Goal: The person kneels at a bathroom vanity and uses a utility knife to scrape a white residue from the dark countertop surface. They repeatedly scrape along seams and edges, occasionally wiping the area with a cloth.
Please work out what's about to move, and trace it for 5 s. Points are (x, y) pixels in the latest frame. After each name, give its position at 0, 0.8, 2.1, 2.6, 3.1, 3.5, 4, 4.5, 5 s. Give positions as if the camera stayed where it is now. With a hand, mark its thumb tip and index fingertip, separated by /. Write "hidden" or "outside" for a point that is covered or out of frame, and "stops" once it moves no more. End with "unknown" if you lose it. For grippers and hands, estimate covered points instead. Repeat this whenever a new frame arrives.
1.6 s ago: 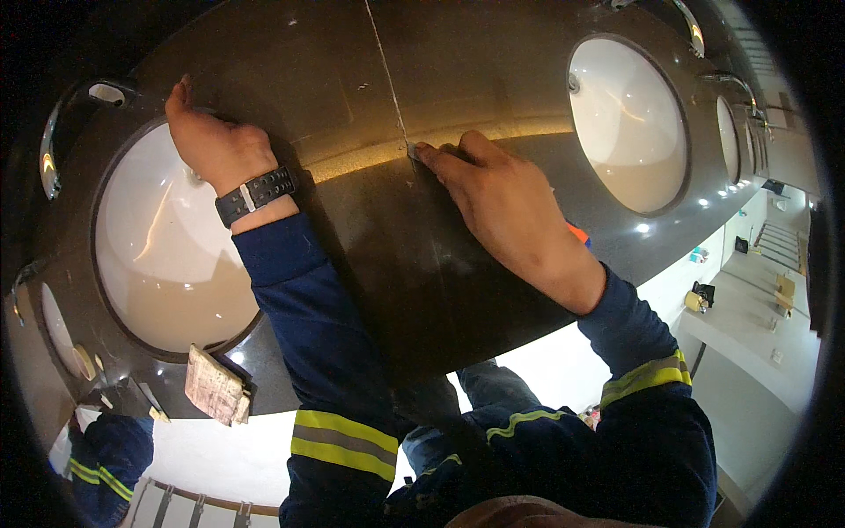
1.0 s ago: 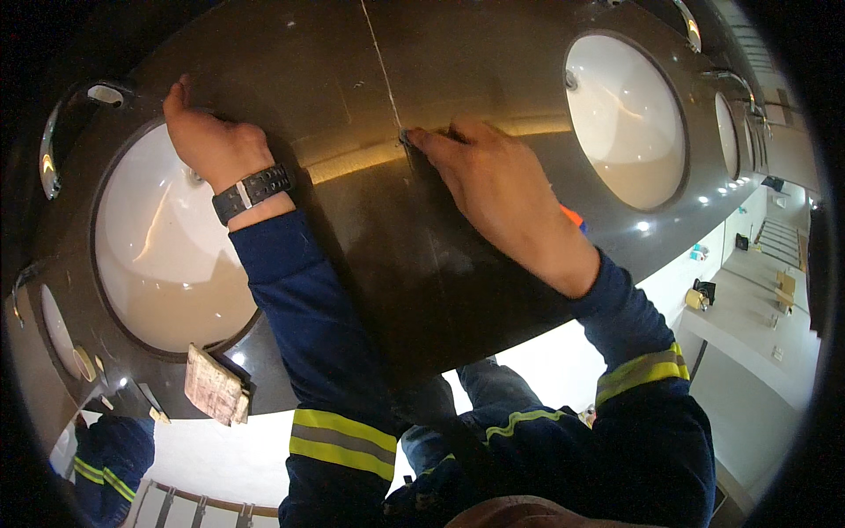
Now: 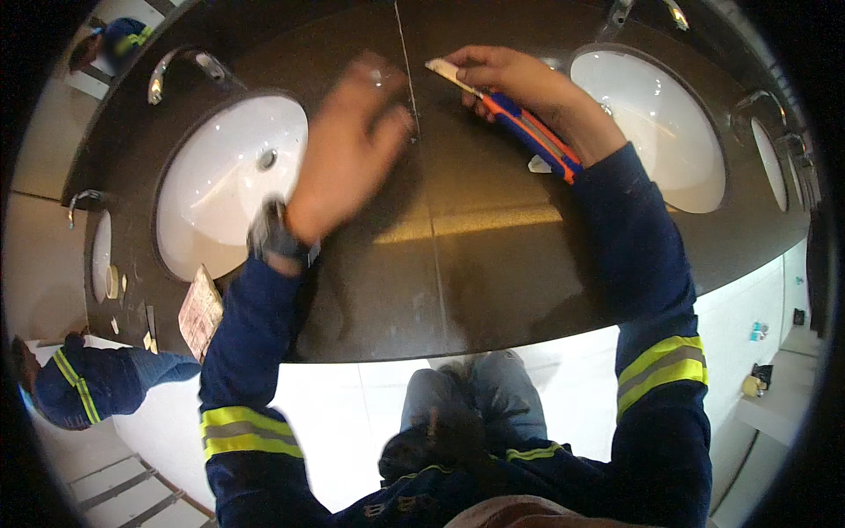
orange and blue utility knife: (515, 119) (595, 83) (609, 223) (672, 246) (576, 91) (578, 58) (580, 57) (590, 106) (630, 268)
left hand: (397, 125)/(393, 88) (337, 123)/(326, 78) (348, 124)/(322, 91) (352, 124)/(329, 97) stops
right hand: (455, 64)/(438, 61) (432, 81)/(433, 58) (447, 210)/(441, 182) (487, 199)/(480, 161) (443, 105)/(422, 87) (442, 99)/(448, 85) (439, 88)/(453, 74) (439, 147)/(453, 124) (465, 253)/(464, 234)

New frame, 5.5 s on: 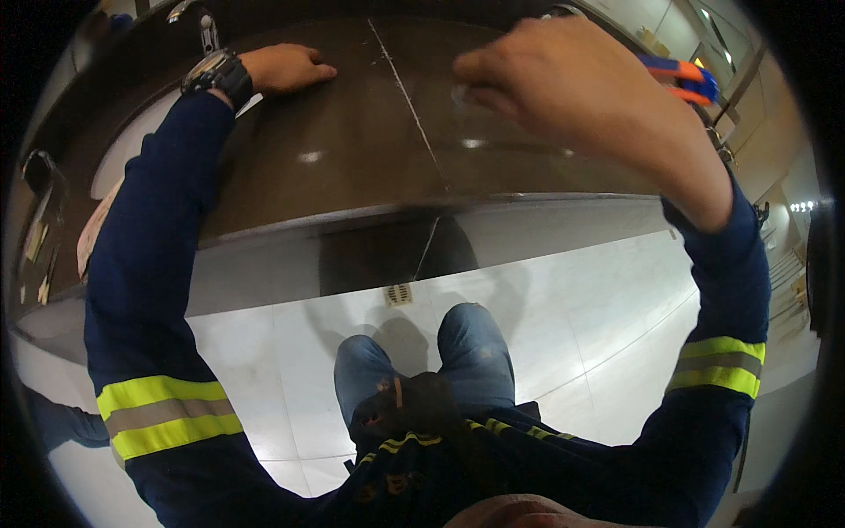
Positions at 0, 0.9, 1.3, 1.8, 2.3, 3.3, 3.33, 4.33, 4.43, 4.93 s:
orange and blue utility knife: (671, 77) (557, 80) (604, 125) (638, 159) (514, 131) (277, 138) (274, 142) (169, 107) (168, 106) (169, 125)
left hand: (333, 74)/(312, 61) (333, 73)/(313, 61) (329, 72)/(308, 61) (332, 73)/(312, 61) (333, 66)/(311, 51) (330, 95)/(318, 98) (332, 102)/(322, 107) (390, 96)/(377, 75) stops
right hand: (479, 99)/(472, 78) (414, 73)/(404, 63) (436, 120)/(430, 107) (466, 165)/(462, 147) (457, 56)/(442, 41) (493, 31)/(501, 21) (494, 32)/(502, 22) (513, 63)/(520, 58) (515, 68)/(522, 65) (510, 76)/(516, 72)

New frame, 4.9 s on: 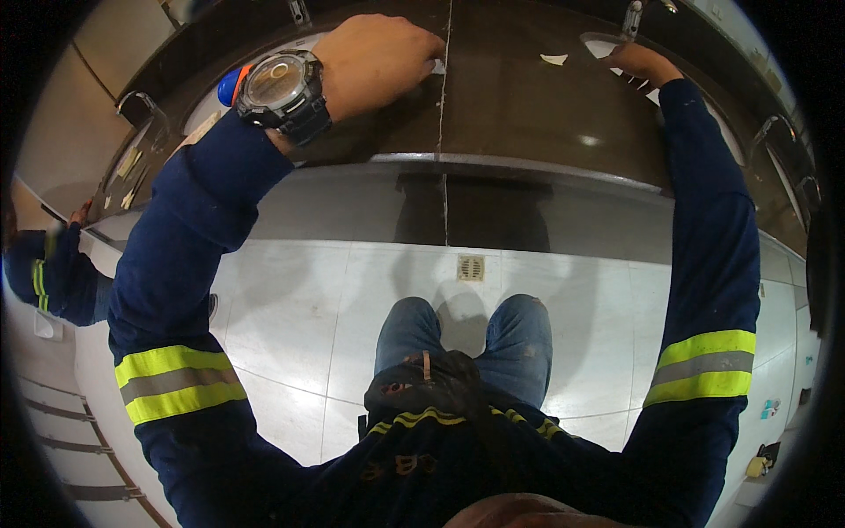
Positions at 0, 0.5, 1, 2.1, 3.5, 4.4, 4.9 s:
orange and blue utility knife: (234, 86) (236, 85) (227, 88) (234, 71) (226, 112) (159, 214) outside
left hand: (432, 67)/(430, 49) (433, 65)/(409, 63) (430, 75)/(402, 74) (409, 83)/(396, 80) (422, 101)/(407, 92) (358, 183)/(372, 144) unknown
right hand: (597, 61)/(608, 59) (604, 61)/(610, 64) (598, 59)/(602, 61) (604, 60)/(603, 59) (606, 65)/(602, 64) (604, 35)/(610, 38) unknown

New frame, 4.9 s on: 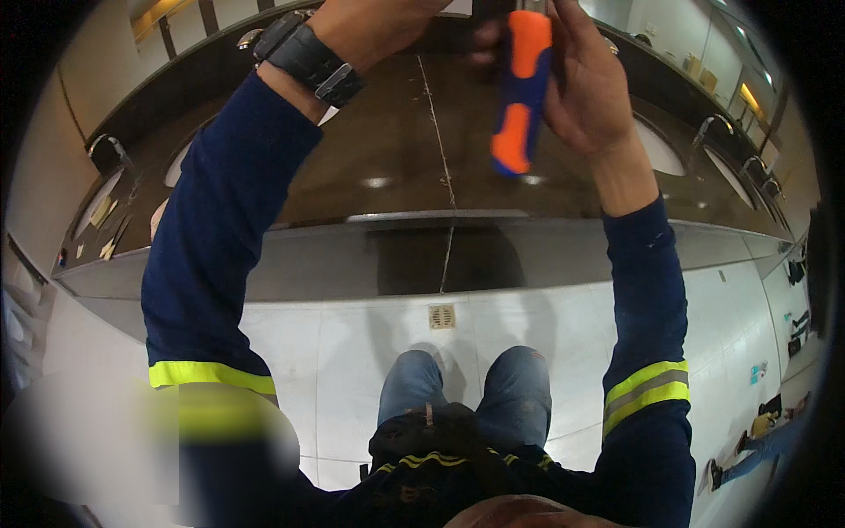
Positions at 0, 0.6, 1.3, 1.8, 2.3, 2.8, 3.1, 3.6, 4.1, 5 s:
orange and blue utility knife: (524, 73) (470, 119) (549, 70) (572, 62) (542, 50) (556, 48) (580, 71) (630, 115) (467, 172) (613, 152)
left hand: outside (337, 68)/(323, 48) (380, 104)/(351, 123) (378, 100)/(350, 123) (378, 100)/(349, 126) (378, 100)/(352, 123) (375, 101)/(352, 126) (379, 101)/(352, 125) (374, 104)/(348, 117) (373, 109)/(347, 113)
right hand: outside (486, 121)/(467, 104) (458, 106)/(439, 102) (459, 108)/(450, 99) (450, 109)/(454, 104) (461, 120)/(464, 118) (470, 134)/(446, 132) (488, 186)/(455, 179) (503, 177)/(483, 158) (483, 177)/(480, 166)

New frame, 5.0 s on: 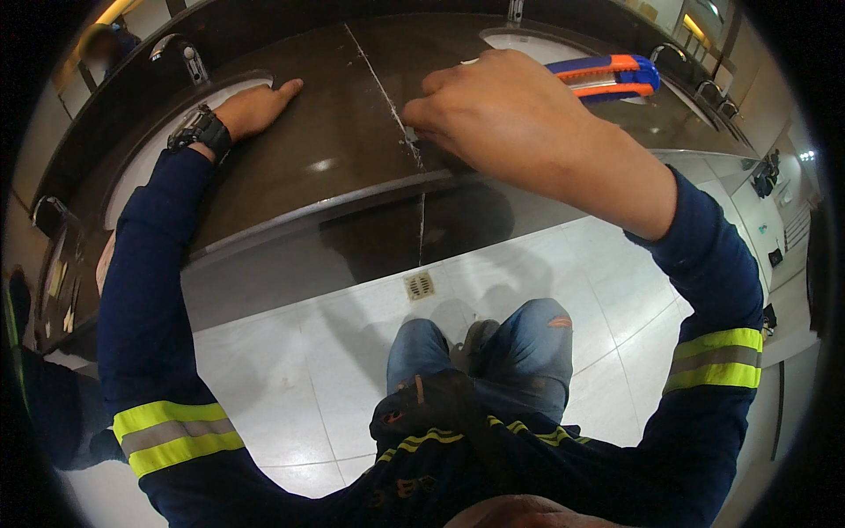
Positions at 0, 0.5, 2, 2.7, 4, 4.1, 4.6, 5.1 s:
orange and blue utility knife: (588, 78) (595, 73) (556, 269) (530, 171) (417, 171) (413, 166) (423, 102) (422, 171)
left hand: (301, 84)/(273, 96) (297, 81)/(270, 100) (305, 162)/(283, 115) (315, 222)/(291, 151) (316, 221)/(299, 156) (317, 222)/(297, 157) (317, 215)/(294, 155) (321, 216)/(298, 160)
right hand: (442, 126)/(435, 115) (452, 124)/(442, 118) (545, 300)/(545, 252) (537, 188)/(460, 142) (500, 223)/(452, 162) (497, 227)/(447, 161) (498, 155)/(447, 86) (499, 222)/(452, 164)

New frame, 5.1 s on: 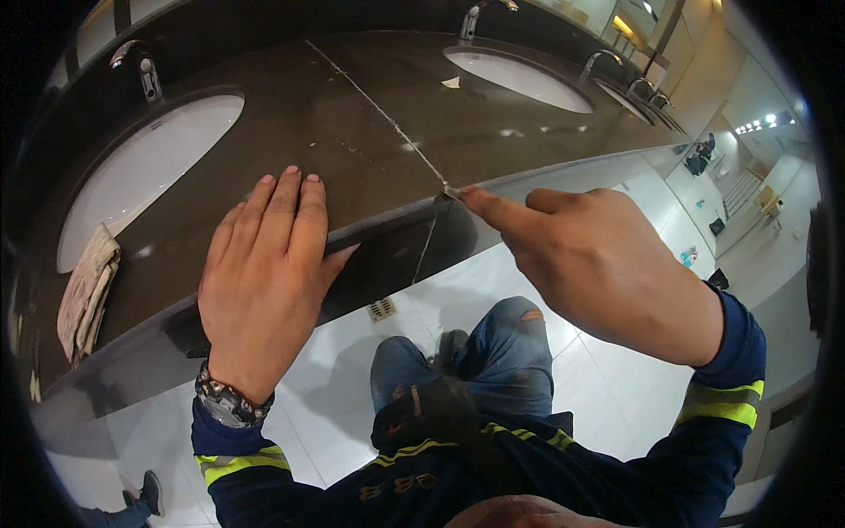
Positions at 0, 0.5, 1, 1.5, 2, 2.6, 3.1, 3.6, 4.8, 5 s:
orange and blue utility knife: (453, 194) (452, 186) (461, 193) (448, 184) (449, 182) (457, 193) (466, 199) (444, 183) (446, 191) (433, 173)
left hand: (332, 244)/(309, 183) (341, 254)/(319, 191) (330, 264)/(318, 193) (322, 270)/(315, 194) (319, 270)/(312, 195) (315, 275)/(308, 195) (314, 278)/(311, 195) (314, 273)/(309, 192) (325, 271)/(305, 203) (325, 264)/(305, 198)
right hand: (527, 237)/(483, 187) (526, 226)/(476, 184) (537, 226)/(491, 183) (524, 220)/(473, 176) (525, 222)/(477, 176) (532, 229)/(487, 186) (545, 228)/(495, 188) (524, 217)/(477, 179) (520, 222)/(482, 186) (509, 212)/(474, 176)

